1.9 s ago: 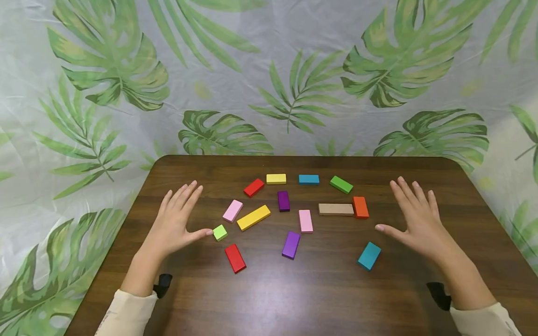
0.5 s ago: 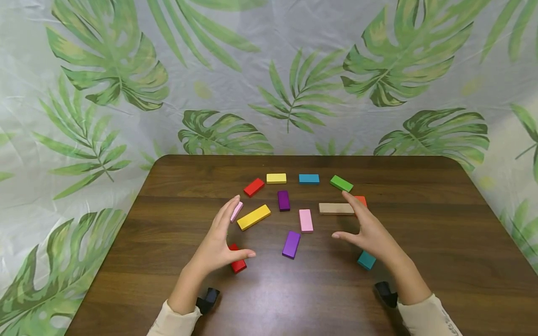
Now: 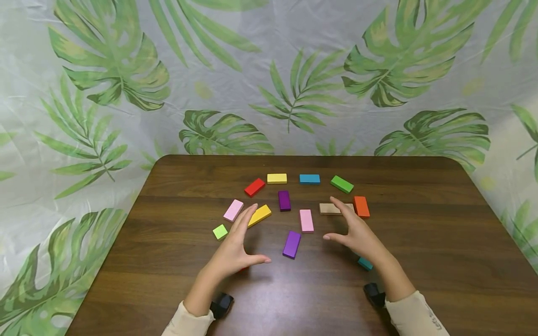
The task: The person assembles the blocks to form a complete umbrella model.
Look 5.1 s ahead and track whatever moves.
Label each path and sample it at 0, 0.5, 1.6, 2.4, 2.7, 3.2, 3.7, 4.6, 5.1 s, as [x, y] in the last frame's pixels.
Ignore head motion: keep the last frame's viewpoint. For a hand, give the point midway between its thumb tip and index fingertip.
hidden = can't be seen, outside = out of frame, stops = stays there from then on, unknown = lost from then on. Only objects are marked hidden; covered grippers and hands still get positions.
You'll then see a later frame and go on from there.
left hand: [268, 232] [278, 236] [292, 240] [295, 242] [298, 243] [301, 247] [302, 243] stops
right hand: [329, 216] [322, 217] [312, 219] [311, 219] [312, 218] [309, 219] [308, 220] [305, 221] [303, 223]

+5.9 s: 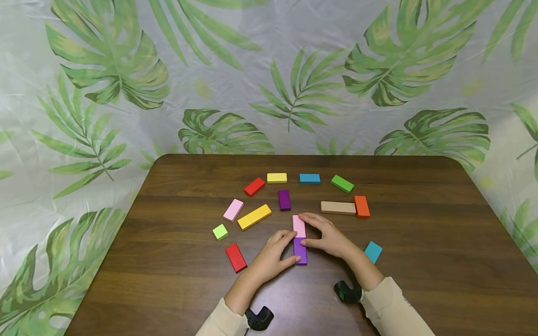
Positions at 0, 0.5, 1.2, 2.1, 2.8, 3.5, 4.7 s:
long yellow block: [254, 217] [254, 217] [254, 217] [254, 217] [254, 217] [254, 217] [245, 209]
left hand: [302, 242] [302, 243] [302, 243] [303, 247] [301, 240] [289, 215] [286, 197]

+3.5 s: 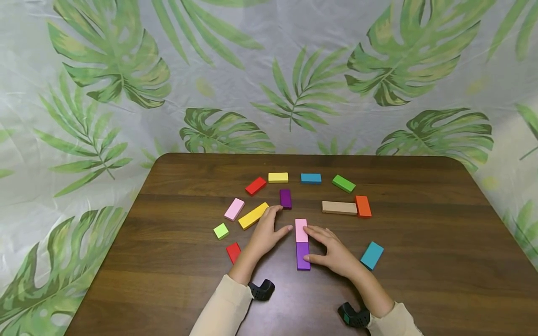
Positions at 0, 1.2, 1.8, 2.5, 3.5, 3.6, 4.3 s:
dark purple block: [286, 199] [286, 199] [286, 199] hidden [298, 207] stops
left hand: [290, 215] [287, 196] [289, 197] unknown

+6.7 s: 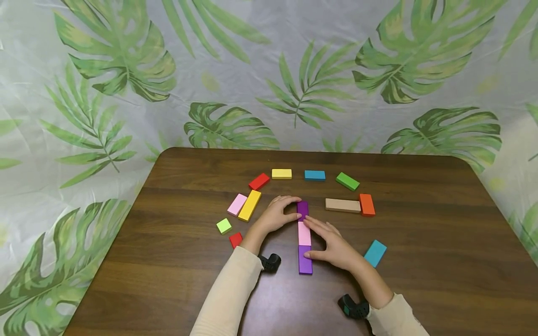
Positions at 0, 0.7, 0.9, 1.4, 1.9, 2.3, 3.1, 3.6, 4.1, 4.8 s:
long yellow block: [250, 205] [250, 205] [250, 205] [250, 205] [252, 204] [255, 204] [261, 204] [270, 197] [279, 195] [282, 196]
left hand: [305, 207] [292, 192] [285, 190] [267, 195] [260, 202] [260, 204] [262, 205] [271, 197] [280, 195] [281, 196]

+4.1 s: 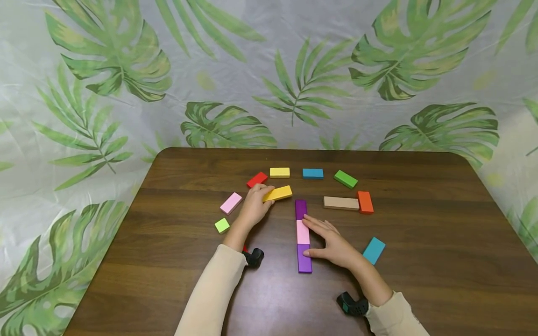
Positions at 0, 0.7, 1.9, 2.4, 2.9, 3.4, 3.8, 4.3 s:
left hand: [278, 194] [279, 195] [286, 194] [287, 194] [300, 204] [302, 209] [302, 209] unknown

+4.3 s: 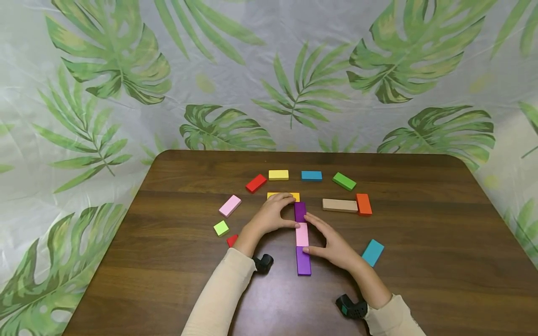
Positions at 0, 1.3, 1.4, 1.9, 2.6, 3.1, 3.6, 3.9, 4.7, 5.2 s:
long tan wooden block: [340, 205] [340, 205] [340, 205] [340, 205] [339, 206] [338, 207] [334, 201] [330, 200] [322, 197] [319, 198]
right hand: [307, 230] [340, 203] [342, 203] [342, 201] [339, 205] [338, 205] [334, 200] [331, 198] [322, 196] [318, 196]

